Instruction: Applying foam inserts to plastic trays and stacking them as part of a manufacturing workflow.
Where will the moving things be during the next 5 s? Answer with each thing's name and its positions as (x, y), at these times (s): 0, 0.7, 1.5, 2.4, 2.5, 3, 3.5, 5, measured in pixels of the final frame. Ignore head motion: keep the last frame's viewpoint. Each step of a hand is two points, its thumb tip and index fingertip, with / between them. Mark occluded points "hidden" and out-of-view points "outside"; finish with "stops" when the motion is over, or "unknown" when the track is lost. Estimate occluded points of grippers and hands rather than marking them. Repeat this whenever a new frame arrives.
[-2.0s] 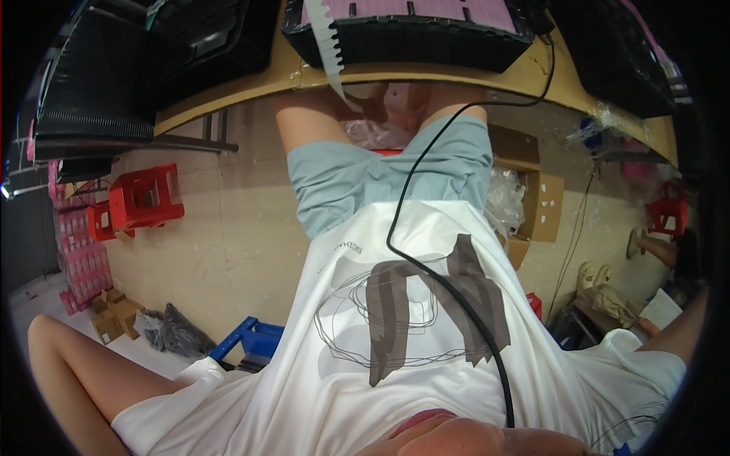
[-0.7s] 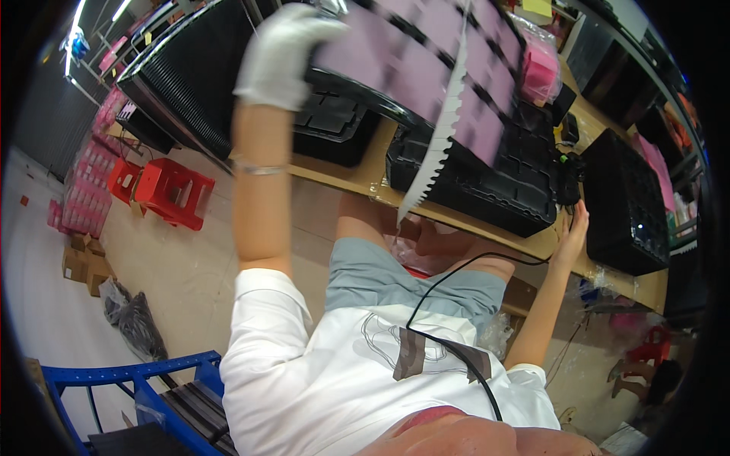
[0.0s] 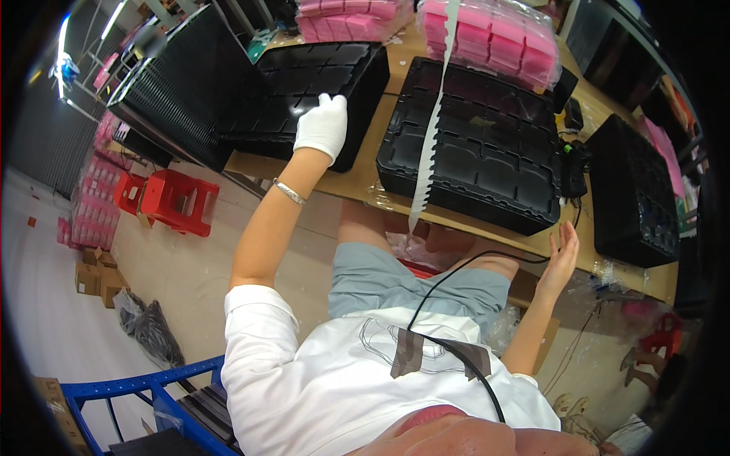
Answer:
white adhesive tab strip: (433, 125) (447, 124) (393, 145) (356, 108) (356, 107) (355, 106) (342, 87) (387, 80)
small white adhesive tab: hidden hidden (419, 205) (406, 153) (406, 154) hidden hidden hidden
left hand: (340, 116)/(334, 110) (413, 165)/(405, 145) (412, 200)/(412, 194) (384, 153)/(383, 155) (384, 151)/(384, 154) (382, 146)/(381, 146) (366, 115)/(373, 111) (412, 123)/(410, 118)
right hand: (578, 240)/(570, 223) (561, 223)/(560, 212) (422, 218)/(427, 214) (407, 151)/(412, 146) (406, 150)/(412, 145) (408, 138)/(408, 137) (423, 84)/(423, 81) (434, 114)/(429, 117)

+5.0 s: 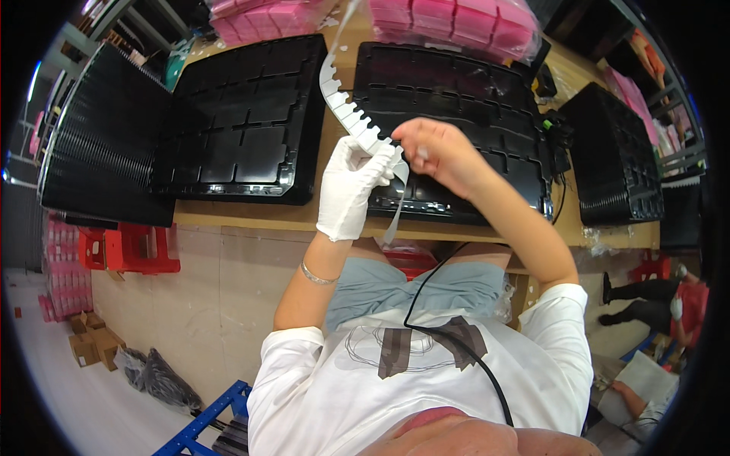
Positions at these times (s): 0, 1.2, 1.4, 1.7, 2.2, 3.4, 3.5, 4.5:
white adhesive tab strip: (352, 120) (382, 111) (382, 112) (379, 103) (388, 106) (388, 107) (392, 101) (414, 120)
left hand: (384, 151)/(378, 142) (428, 155)/(431, 151) (427, 155)/(430, 150) (430, 154)/(430, 153) (431, 157)/(431, 155) (434, 162)/(431, 161) (435, 159)/(432, 157) (476, 180)/(473, 173)
right hand: (409, 133)/(402, 135) (510, 83)/(515, 82) (509, 83)/(515, 82) (511, 86)/(515, 86) (514, 90)/(518, 88) (508, 86)/(513, 85) (523, 95)/(524, 97) (533, 200)/(535, 195)

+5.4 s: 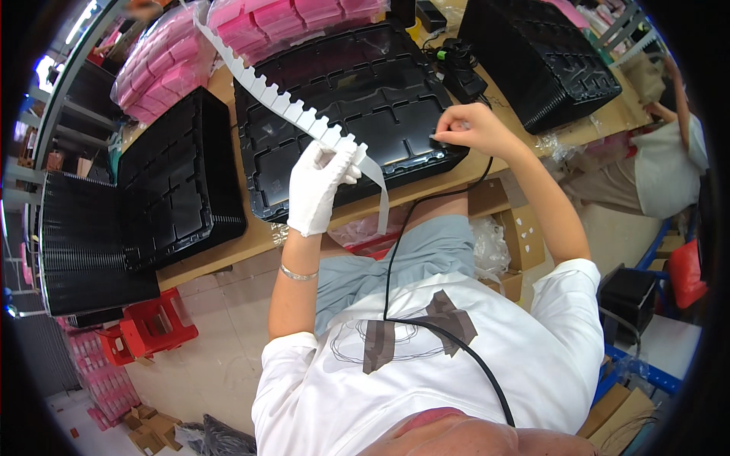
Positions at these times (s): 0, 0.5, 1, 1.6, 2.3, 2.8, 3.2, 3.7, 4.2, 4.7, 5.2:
white adhesive tab strip: (299, 116) (263, 149) (207, 212) (288, 121) stops
pink foam insert sheet: hidden hidden hidden outside outside (301, 50) (327, 86) (335, 107) stops
left hand: (348, 149)/(348, 140) (346, 229)/(339, 221) (345, 262)/(339, 257) (240, 237)/(230, 223) (298, 0)/outside (245, 89)/(245, 75) (268, 137)/(268, 136) (273, 176)/(247, 157) (245, 128)/(216, 110) (285, 96)/(267, 76) (290, 206)/(289, 183)
right hand: (443, 142)/(449, 139) (499, 252)/(499, 246) (516, 238)/(514, 236) outside outside (387, 40)/(383, 40) (418, 89)/(421, 80) (418, 108)/(426, 89) (415, 41)/(420, 25) (379, 50)/(376, 35) (439, 150)/(429, 137)

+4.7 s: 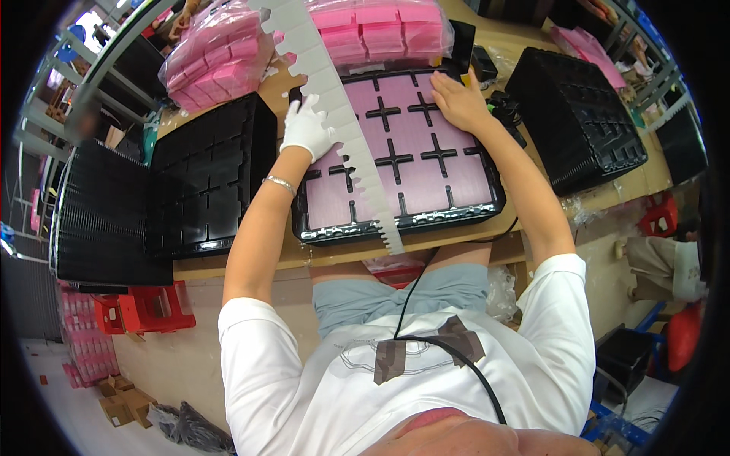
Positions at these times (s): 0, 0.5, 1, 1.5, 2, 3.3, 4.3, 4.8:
white adhesive tab strip: (342, 125) (342, 125) (342, 125) (342, 125) (342, 125) (308, 207) (259, 215) (273, 200)
black plastic tray: (395, 148) (395, 148) (388, 152) (377, 135) (84, 227) hidden hidden hidden
pink foam insert sheet: (395, 146) (395, 146) (389, 152) (378, 137) (83, 231) hidden hidden hidden
left hand: (338, 121)/(322, 97) (334, 235)/(336, 213) (318, 223)/(307, 231) (291, 185)/(289, 169) (105, 301)/(74, 295) (237, 219)/(288, 178) (286, 232)/(286, 225) (299, 225)/(300, 219)
right hand: (435, 95)/(434, 78) (478, 206)/(471, 192) (486, 196)/(482, 185) (502, 179)/(510, 152) (559, 217)/(559, 189) (365, 282)/(363, 277) (328, 210)/(330, 202) (326, 211)/(329, 200)

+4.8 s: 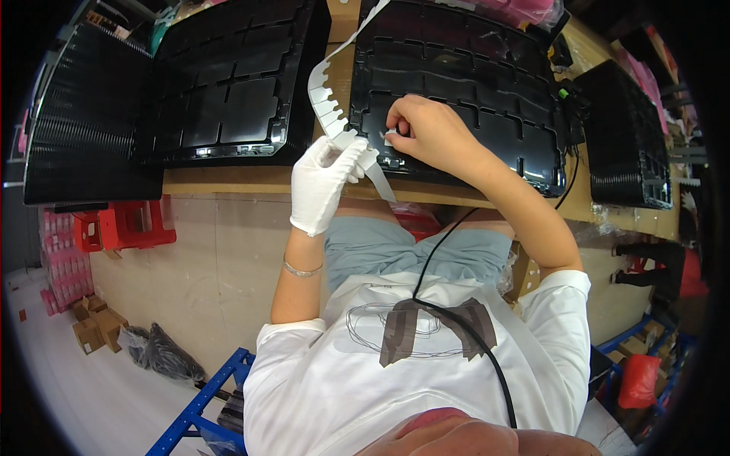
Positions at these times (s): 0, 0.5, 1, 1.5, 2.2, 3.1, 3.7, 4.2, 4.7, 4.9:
white adhesive tab strip: (326, 108) (328, 107) (334, 114) (345, 97) (355, 62) (341, 65) (393, 53) (398, 46) stops
small white adhesive tab: hidden hidden hidden (380, 142) (388, 14) hidden hidden hidden hidden hidden
small white adhesive tab: hidden hidden hidden hidden hidden hidden (474, 109) (522, 48) (523, 49) (527, 59)
left hand: (361, 146)/(359, 140) (365, 147)/(364, 138) (367, 148)/(365, 142) (362, 131)/(360, 129) (372, 104)/(374, 102) (372, 100)/(366, 97) (409, 90)/(416, 85) (413, 95)/(419, 96) (415, 98)/(421, 96) (420, 99)/(420, 97)
right hand: (393, 137)/(399, 126) (395, 136)/(403, 129) (393, 137)/(401, 137) (388, 151)/(390, 144) (386, 12)/(390, 7) (422, 20)/(414, 22) (491, 107)/(490, 102) (522, 48)/(526, 47) (521, 46)/(527, 46) (529, 59)/(532, 62)

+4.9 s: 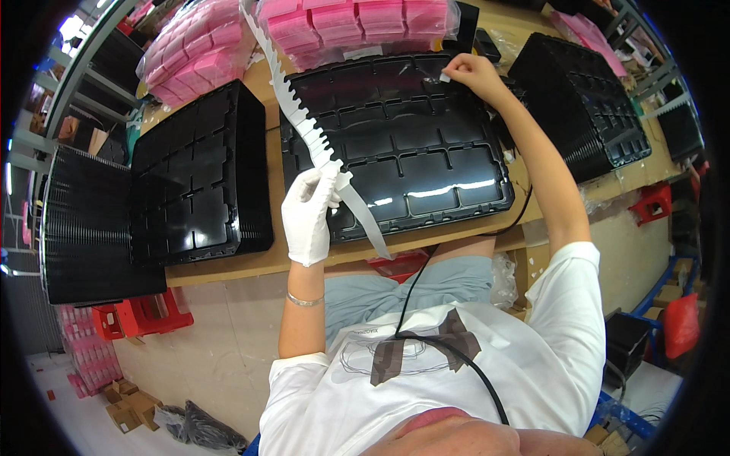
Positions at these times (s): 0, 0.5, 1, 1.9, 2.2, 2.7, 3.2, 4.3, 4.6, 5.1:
white adhesive tab strip: (307, 129) (363, 135) (361, 136) (351, 136) (323, 159) (325, 110) stops
pink foam insert sheet: hidden hidden hidden hidden hidden outside outside (361, 6) (357, 8) (384, 53)
small white adhesive tab: hidden (417, 195) (480, 181) (480, 180) (480, 180) (480, 180) hidden hidden hidden hidden
left hand: (330, 175)/(334, 170) (405, 195)/(403, 188) (411, 192)/(411, 188) (406, 206)/(405, 194) (400, 280)/(395, 267) (307, 226)/(301, 214) (342, 74)/(334, 74) outside outside outside
right hand: (446, 77)/(452, 78) (425, 204)/(424, 199) (484, 182)/(486, 176) (502, 208)/(506, 205) (508, 278)/(511, 277) (580, 207)/(582, 205) outside (443, 30)/(445, 36) (441, 32)/(436, 36) (518, 87)/(509, 86)

